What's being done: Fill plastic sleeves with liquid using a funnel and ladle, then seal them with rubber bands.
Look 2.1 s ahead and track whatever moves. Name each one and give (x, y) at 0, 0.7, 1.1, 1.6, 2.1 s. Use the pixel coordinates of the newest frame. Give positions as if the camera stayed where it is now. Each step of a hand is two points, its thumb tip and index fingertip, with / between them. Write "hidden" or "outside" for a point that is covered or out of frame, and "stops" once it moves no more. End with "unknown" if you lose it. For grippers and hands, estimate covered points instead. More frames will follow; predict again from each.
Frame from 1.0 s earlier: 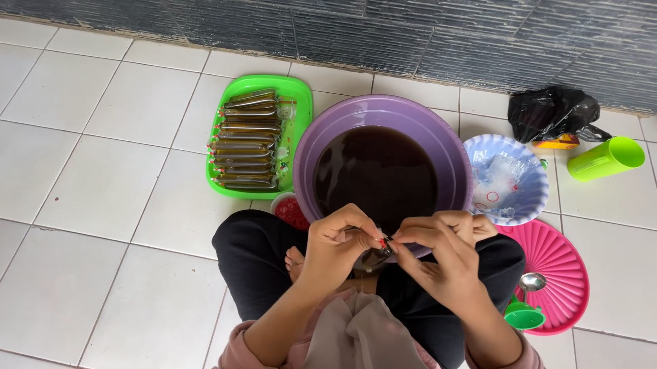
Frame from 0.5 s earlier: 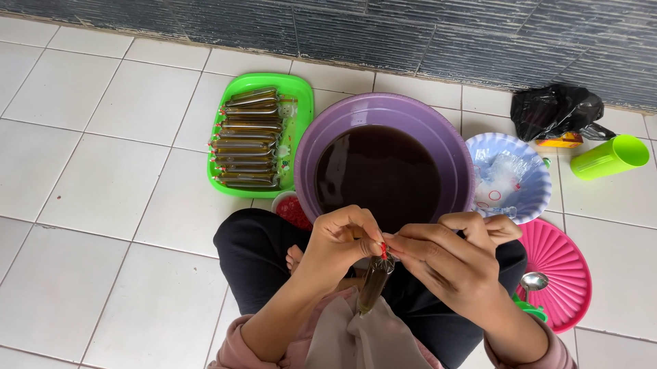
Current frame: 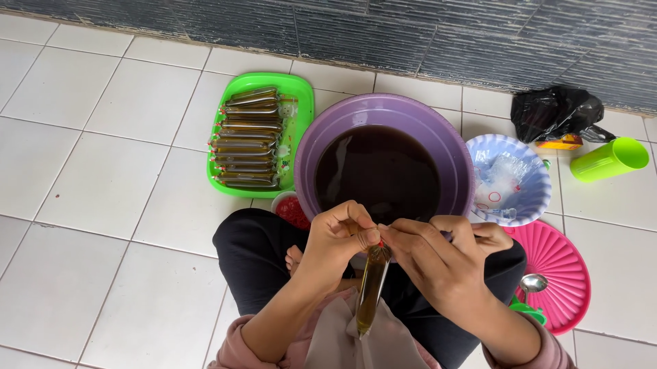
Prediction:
red rubber band: (382, 244) (389, 259) (389, 262) (392, 266) (388, 244)
left hand: (382, 232)/(367, 229) (395, 245)/(387, 243) (398, 244)/(389, 242) (397, 253)/(389, 253) (375, 238)/(383, 254)
right hand: (390, 234)/(390, 229) (399, 243)/(401, 246) (403, 266)/(403, 266) (425, 281)/(429, 278) (420, 222)/(409, 215)

